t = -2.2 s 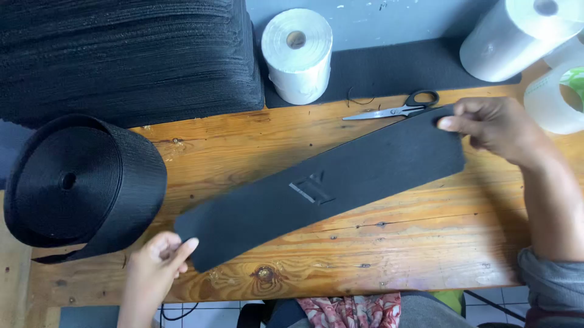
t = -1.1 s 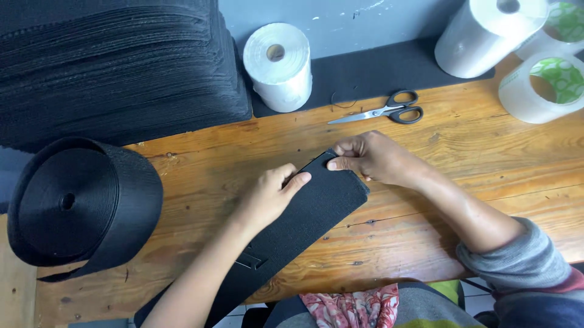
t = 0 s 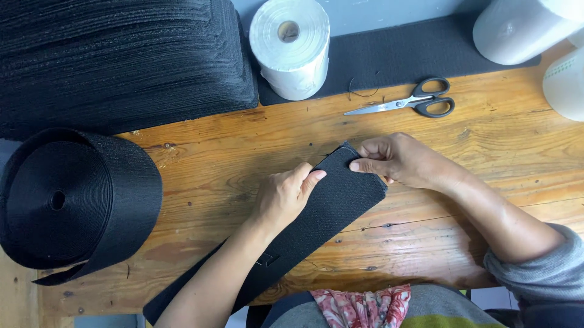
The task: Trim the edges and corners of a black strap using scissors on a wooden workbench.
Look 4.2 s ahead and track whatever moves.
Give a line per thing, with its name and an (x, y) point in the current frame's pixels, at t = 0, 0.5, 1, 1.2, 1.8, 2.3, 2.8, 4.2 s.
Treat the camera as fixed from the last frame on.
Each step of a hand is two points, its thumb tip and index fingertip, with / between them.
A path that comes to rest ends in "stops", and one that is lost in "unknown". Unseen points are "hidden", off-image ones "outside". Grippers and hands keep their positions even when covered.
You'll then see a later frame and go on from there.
long black strap: (276, 239) (277, 239) (276, 239) (274, 240) (273, 235) (272, 232) (272, 234) (266, 232)
left hand: (322, 174)/(308, 181) (322, 174)/(307, 181) (320, 173)/(307, 181) (323, 172)/(311, 165) (326, 167)/(308, 169) (319, 169)/(306, 169) (319, 169)/(304, 170) (315, 165)/(298, 165)
right hand: (352, 170)/(369, 177) (342, 165)/(366, 173) (347, 161)/(371, 171) (345, 160)/(370, 168) (361, 183)/(377, 185) (364, 185)/(372, 193) (375, 165)/(377, 185) (400, 134)/(398, 131)

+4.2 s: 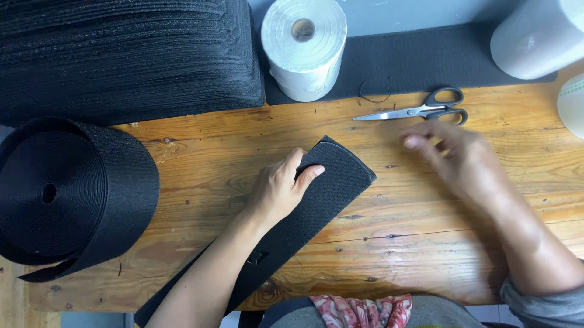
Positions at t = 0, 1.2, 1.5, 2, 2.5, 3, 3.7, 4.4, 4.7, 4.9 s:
long black strap: (266, 236) (255, 233) stops
black-handled scissors: (420, 111) (423, 125) (448, 124) (406, 181) (397, 187) (391, 187) stops
left hand: (320, 170)/(301, 168) (302, 161)/(287, 159) stops
right hand: (410, 143)/(408, 140) (447, 143)/(455, 123) (472, 145)/(471, 128) (415, 203)/(416, 201) (408, 215)/(414, 208) (401, 212)/(410, 208) (403, 210)/(409, 207) (398, 209)/(407, 211) stops

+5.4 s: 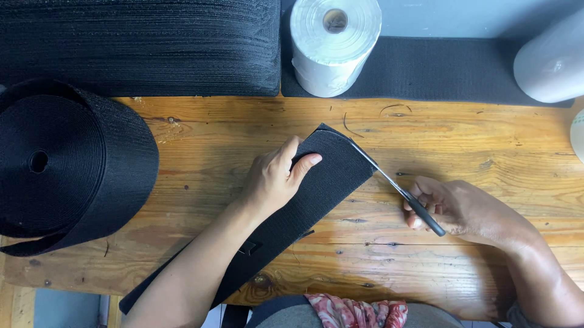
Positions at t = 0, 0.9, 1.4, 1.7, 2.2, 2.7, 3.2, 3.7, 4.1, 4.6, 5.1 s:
right hand: (407, 216)/(415, 219) (406, 213)/(414, 217) (410, 214)/(413, 215) (411, 223)/(415, 217) (410, 223)/(415, 217) (407, 222)/(414, 216) (414, 226)/(422, 216) (405, 224)/(422, 212) (399, 229)/(422, 205) (400, 224)/(425, 206) (402, 221)/(428, 206)

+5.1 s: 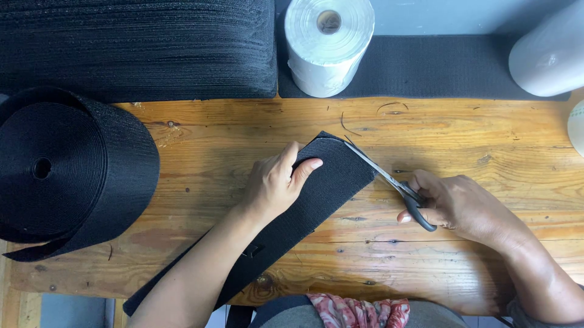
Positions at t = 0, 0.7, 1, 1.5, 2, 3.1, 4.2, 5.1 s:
left hand: (318, 164)/(299, 162) (320, 166)/(302, 161) (321, 166)/(302, 158) (320, 165)/(302, 159) (323, 169)/(301, 169) (323, 169)/(300, 172) (328, 175)/(304, 175) (330, 177)/(306, 177)
right hand: (401, 219)/(427, 203) (391, 222)/(416, 201) (392, 218)/(415, 199) (392, 215)/(414, 199) (391, 217)/(412, 199) (390, 217)/(414, 200) (390, 218)/(407, 199) (390, 220)/(408, 197)

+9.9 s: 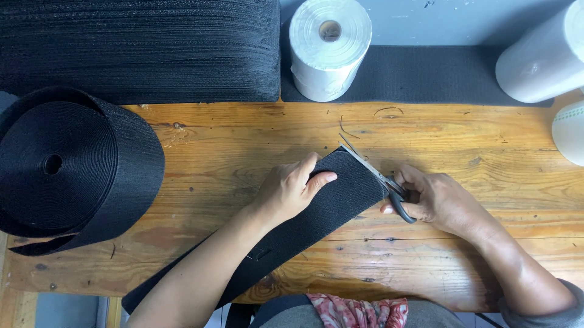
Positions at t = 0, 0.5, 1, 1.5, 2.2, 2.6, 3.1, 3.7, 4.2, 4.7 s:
left hand: (332, 177)/(312, 175) (335, 181)/(317, 176) (336, 182)/(316, 177) (337, 182)/(317, 176) (336, 181)/(315, 176) (334, 181)/(322, 169) (338, 183)/(325, 174) stops

